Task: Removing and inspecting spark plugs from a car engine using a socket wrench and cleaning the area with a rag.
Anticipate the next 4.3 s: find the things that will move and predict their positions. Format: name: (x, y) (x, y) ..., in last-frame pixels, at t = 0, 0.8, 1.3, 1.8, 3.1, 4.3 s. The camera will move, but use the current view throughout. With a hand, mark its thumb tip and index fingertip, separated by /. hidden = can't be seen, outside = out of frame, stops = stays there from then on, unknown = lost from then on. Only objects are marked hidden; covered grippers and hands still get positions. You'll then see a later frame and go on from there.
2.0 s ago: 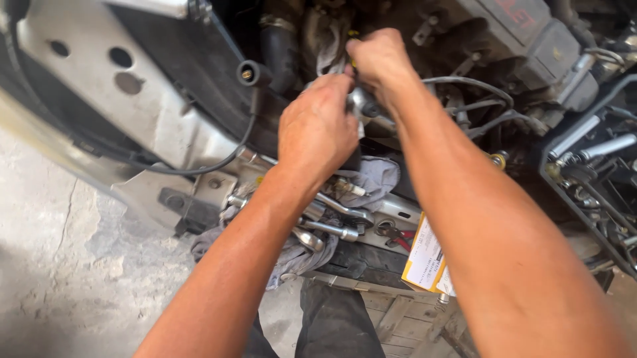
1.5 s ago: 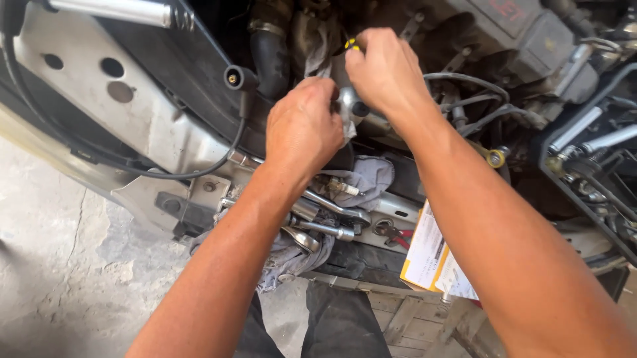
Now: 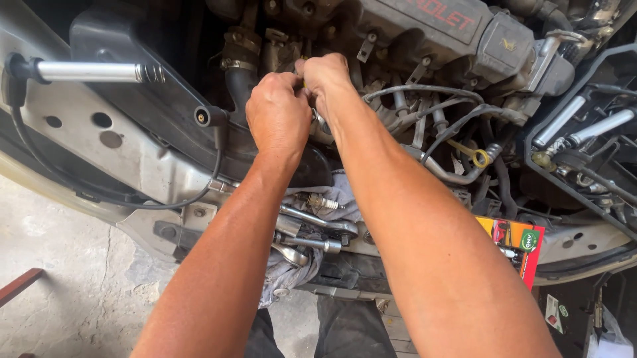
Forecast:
small stained light gray rag: hidden hidden hidden hidden (289, 118) (300, 90)
left hand: (298, 93)/(306, 94) (294, 88)/(298, 85) (283, 84)/(295, 90) (291, 80)/(298, 90) (285, 176)/(281, 173) (294, 143)/(307, 120)
right hand: (298, 70)/(308, 67) (299, 68)/(300, 73) (305, 75)/(303, 80) (300, 61)/(301, 81) (334, 101)/(336, 94) (329, 83)/(323, 72)

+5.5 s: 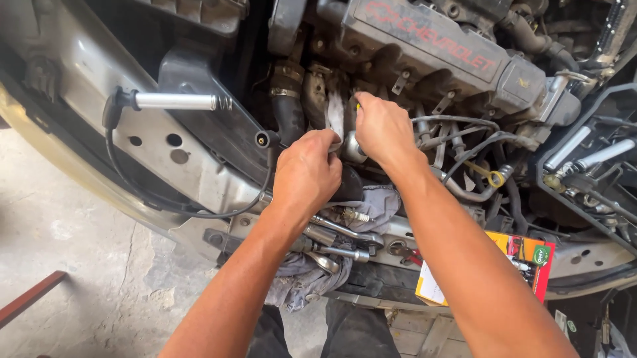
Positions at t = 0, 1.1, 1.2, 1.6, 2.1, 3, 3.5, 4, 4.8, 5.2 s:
small stained light gray rag: (335, 114) (342, 138) (341, 156) (334, 153) (322, 163) (319, 168) (320, 172) (322, 171) (323, 170) (319, 173)
yellow-handled screwdriver: (358, 105) (387, 133) (392, 134) (380, 120) (355, 96) (358, 95) (355, 95) (355, 95) (352, 96) (400, 154)
left hand: (330, 158)/(336, 145) (315, 193)/(329, 185) (306, 204)/(324, 183) (333, 165)/(326, 179) (332, 210)/(317, 222) (326, 214)/(313, 224) (328, 218)/(314, 230) (332, 221)/(320, 234) (338, 217)/(324, 228) (331, 220)/(310, 215)
right hand: (364, 111)/(358, 103) (397, 141)/(383, 127) (401, 143)/(389, 127) (384, 126)/(376, 110) (355, 103)/(352, 88) (360, 103)/(352, 89) (356, 101)/(349, 88) (354, 101)/(351, 86) (351, 98)/(344, 88) (405, 164)/(396, 145)

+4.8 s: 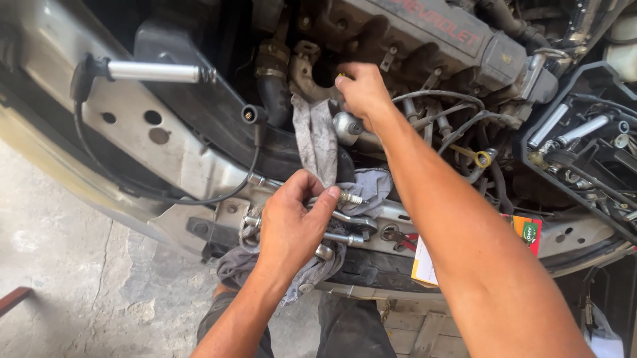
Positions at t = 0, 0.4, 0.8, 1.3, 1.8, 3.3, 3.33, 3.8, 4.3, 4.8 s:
small stained light gray rag: (317, 142) (312, 146) (327, 186) (338, 228) (345, 293) (309, 345) (307, 337) (329, 188) (332, 78) (332, 65)
yellow-handled screwdriver: (340, 77) (394, 127) (367, 264) (388, 295) (349, 327) outside outside (338, 225) (331, 91) hidden
left hand: (334, 191)/(319, 204) (327, 194)/(305, 190) (368, 287)/(352, 224) (400, 334)/(364, 249) (351, 286)/(355, 274) (297, 340)/(304, 340) (296, 333)/(303, 333) (313, 227)/(307, 189) (342, 74)/(332, 92) (328, 58)/(321, 83)
right hand: (340, 78)/(332, 70) (399, 136)/(389, 118) (372, 276)/(358, 247) (381, 299)/(362, 270) (353, 345)/(348, 305) outside outside (332, 239)/(344, 206) (316, 88)/(327, 81) (318, 79)/(326, 69)

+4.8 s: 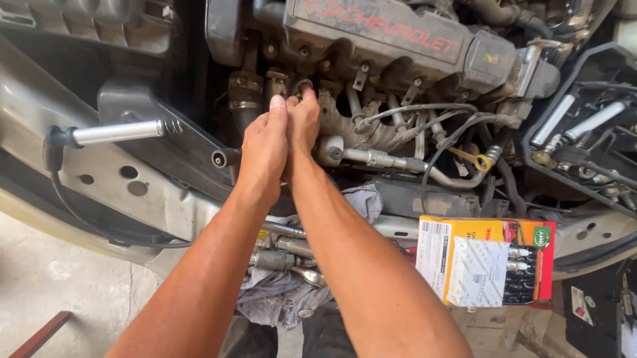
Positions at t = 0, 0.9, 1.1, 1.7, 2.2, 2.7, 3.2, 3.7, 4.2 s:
small stained light gray rag: (302, 87) (296, 93) (299, 91) (287, 94) hidden hidden hidden hidden hidden
yellow-handled screwdriver: hidden hidden hidden hidden (310, 109) (312, 111) (303, 87) (305, 89) hidden
left hand: (284, 92)/(289, 111) (324, 83)/(306, 97) (314, 93)/(299, 101) (312, 97)/(298, 103) (294, 83)/(290, 101) (288, 90)/(296, 109) (283, 79)/(287, 99) (295, 78)/(298, 101) (301, 70)/(295, 92)
right hand: (294, 100)/(302, 86) (302, 86)/(301, 86) (300, 87)/(303, 83) (302, 83)/(300, 89) (295, 114)/(297, 106) (315, 117)/(318, 113) (296, 100)/(300, 96) (301, 98)/(299, 96) (294, 100)/(299, 100)

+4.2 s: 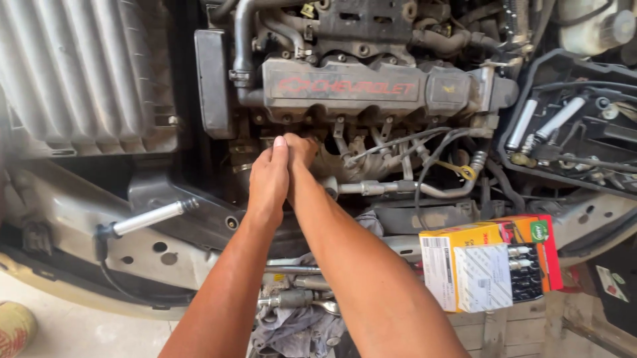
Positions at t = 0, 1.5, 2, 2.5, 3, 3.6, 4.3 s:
small stained light gray rag: hidden hidden (296, 244) (325, 294) (344, 300) (344, 306) (389, 339)
yellow-handled screwdriver: hidden hidden (357, 312) (386, 342) (406, 352) outside (462, 352)
left hand: (285, 135)/(284, 147) (285, 154)/(286, 149) (305, 294)/(305, 282) (302, 344)/(304, 316) (320, 289)/(321, 280) (312, 289)/(312, 267) (369, 353)/(359, 291)
right hand: (288, 144)/(292, 142) (286, 141)/(280, 151) (342, 281)/(347, 280) (353, 343)/(352, 325) (376, 349)/(380, 340) (385, 352)/(395, 331) (439, 335)/(435, 325)

